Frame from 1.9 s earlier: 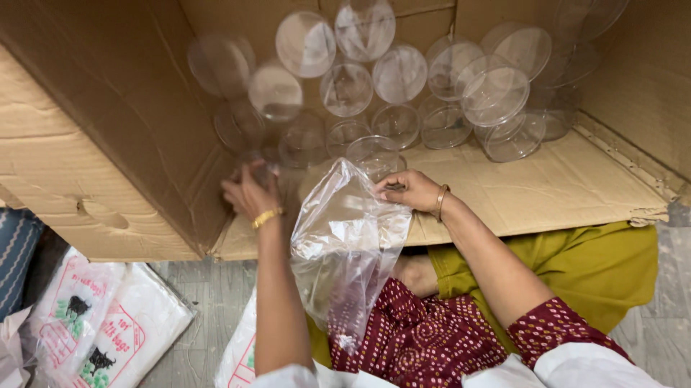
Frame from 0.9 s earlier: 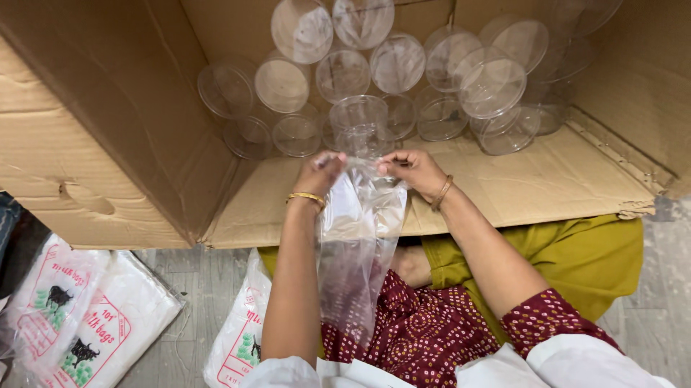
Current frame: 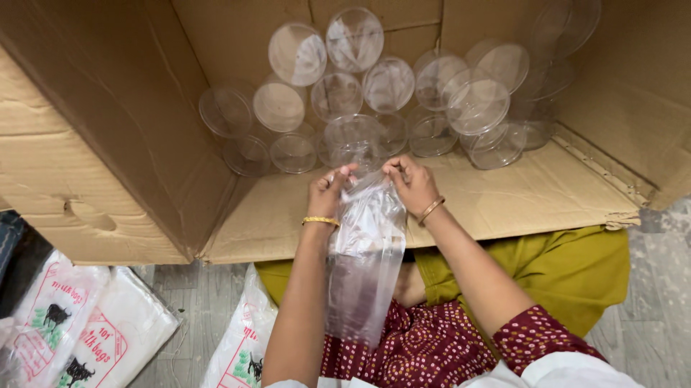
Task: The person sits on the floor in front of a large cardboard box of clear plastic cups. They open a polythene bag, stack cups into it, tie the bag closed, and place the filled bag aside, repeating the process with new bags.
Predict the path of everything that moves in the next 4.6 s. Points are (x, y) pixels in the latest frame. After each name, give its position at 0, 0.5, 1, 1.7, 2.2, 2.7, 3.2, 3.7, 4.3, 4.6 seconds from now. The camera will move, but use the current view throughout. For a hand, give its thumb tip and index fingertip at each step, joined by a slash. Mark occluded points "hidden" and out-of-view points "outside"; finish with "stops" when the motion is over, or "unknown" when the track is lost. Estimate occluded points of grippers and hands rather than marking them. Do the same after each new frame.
clear polythene bag: (364, 253) (370, 261) (367, 217) (375, 178) (349, 237) (659, 223) hidden hidden hidden hidden
clear polythene bag: hidden hidden hidden (362, 291) (359, 305) (359, 270) (369, 253) (379, 235) (390, 233) (389, 233)
clear plastic cup: (353, 140) (353, 140) (353, 140) (364, 122) (368, 228) (641, 245) hidden hidden hidden hidden
left hand: (346, 169)/(355, 166) (322, 171)/(321, 180) (330, 137)/(330, 147) (336, 132)/(338, 131) (369, 131)/(369, 130) (375, 204)/(371, 185) (375, 159)/(373, 143) (344, 146)/(348, 148) (377, 162)/(375, 149) (388, 177)/(390, 161)
right hand: (388, 167)/(386, 167) (420, 154)/(414, 170) (388, 126)/(377, 116) (394, 133)/(394, 110) (392, 196)/(353, 195) (655, 205)/(633, 214) (685, 100)/(670, 98) (416, 167)/(414, 161) (427, 171)/(422, 162) (426, 173)/(419, 160)

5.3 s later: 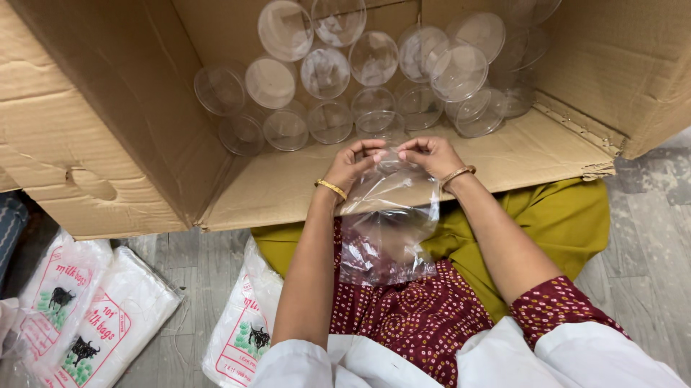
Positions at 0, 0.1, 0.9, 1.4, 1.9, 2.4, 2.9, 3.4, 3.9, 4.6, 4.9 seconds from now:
clear polythene bag: (389, 218) (389, 219) (382, 206) (395, 180) (394, 180) (433, 172) (670, 181) hidden hidden hidden hidden
clear plastic cup: (381, 131) (381, 131) (381, 131) (381, 131) (399, 158) (446, 155) (661, 190) hidden hidden hidden hidden
clear plastic cup: hidden hidden hidden hidden hidden hidden (477, 114) (477, 114) (464, 130) (420, 132) (423, 133)
clear plastic cup: (329, 122) (329, 122) (329, 122) (329, 122) (329, 122) (329, 122) (329, 122) (329, 122) (331, 124) (353, 141) (376, 140)
stack of clear plastic cups: (461, 79) (461, 79) (461, 79) (461, 79) (461, 79) (461, 79) (461, 79) (461, 79) (461, 79) (421, 84) (394, 87)
left hand: (379, 159)/(381, 145) (378, 157)/(380, 144) (359, 143)/(363, 147) (362, 130)/(357, 136) (376, 150)/(377, 149) (403, 111)/(406, 112) (428, 171)/(424, 151) (364, 157)/(363, 150) (317, 139)/(305, 109) (334, 146)/(332, 127) (369, 143)/(346, 127)
right hand: (402, 155)/(400, 144) (403, 154)/(400, 150) (433, 133)/(428, 144) (413, 128)/(404, 113) (406, 146)/(403, 142) (471, 113)/(412, 116) outside (679, 62)/(690, 52) (471, 142)/(485, 106) (425, 141)/(431, 94) (419, 144)/(427, 92)

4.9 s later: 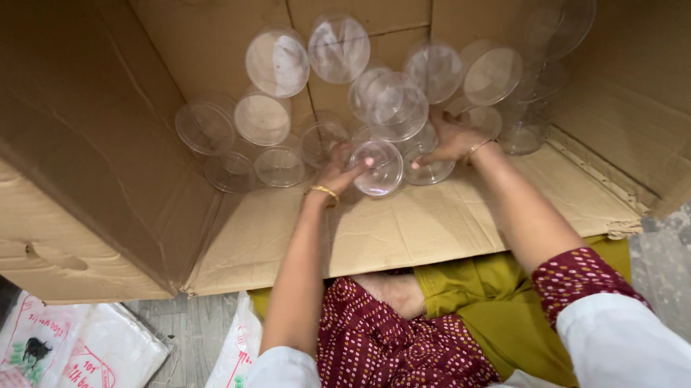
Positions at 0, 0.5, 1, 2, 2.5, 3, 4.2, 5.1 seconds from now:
clear plastic cup: (425, 160) (427, 165) (425, 190) (386, 175) stops
clear plastic cup: (376, 167) (369, 170) (365, 177) (319, 180) stops
stack of clear plastic cups: (396, 115) (388, 122) (393, 130) stops
printed packet of milk bags: (235, 354) (235, 354) (235, 354) (235, 354) (264, 358) (277, 368) (309, 384) outside
left hand: (367, 165)/(343, 144) (367, 172)/(349, 132) (363, 176)/(340, 140) (241, 286)/(227, 290) (266, 295)/(266, 296) (341, 317)/(344, 315) (355, 292)/(356, 246) (302, 294)/(284, 235)
right hand: (421, 167)/(428, 110) (426, 169)/(428, 126) (426, 187)/(426, 143) (415, 124)/(419, 105) (312, 269)/(303, 263) (366, 269)/(355, 266) (370, 282)/(371, 272) (374, 237)/(364, 222)

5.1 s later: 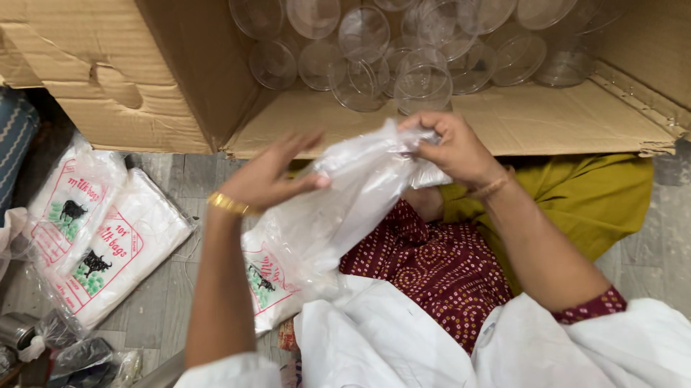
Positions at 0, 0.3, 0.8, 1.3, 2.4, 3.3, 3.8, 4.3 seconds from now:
clear plastic cup: (423, 86) (423, 86) (423, 86) (423, 86) (423, 86) (433, 198) (666, 253) hidden
bunch of clear polythene bags: (362, 183) (370, 174) (370, 174) (382, 174) (349, 179) (370, 219) (388, 177) (404, 174)
clear polythene bag: hidden hidden hidden hidden (417, 140) (434, 186) (668, 243) hidden
left hand: (327, 184)/(316, 131) (372, 144)/(371, 121) (383, 129)/(383, 118) (386, 109)/(375, 113) (385, 80)/(382, 75) (412, 123)/(403, 139) (395, 116)/(389, 97) (395, 113)/(407, 116)
right hand: (402, 147)/(394, 133) (409, 145)/(404, 133) (417, 139)/(413, 134) (429, 127)/(415, 127) (463, 68)/(460, 67) (471, 132)/(431, 147) outside/(677, 183) unknown

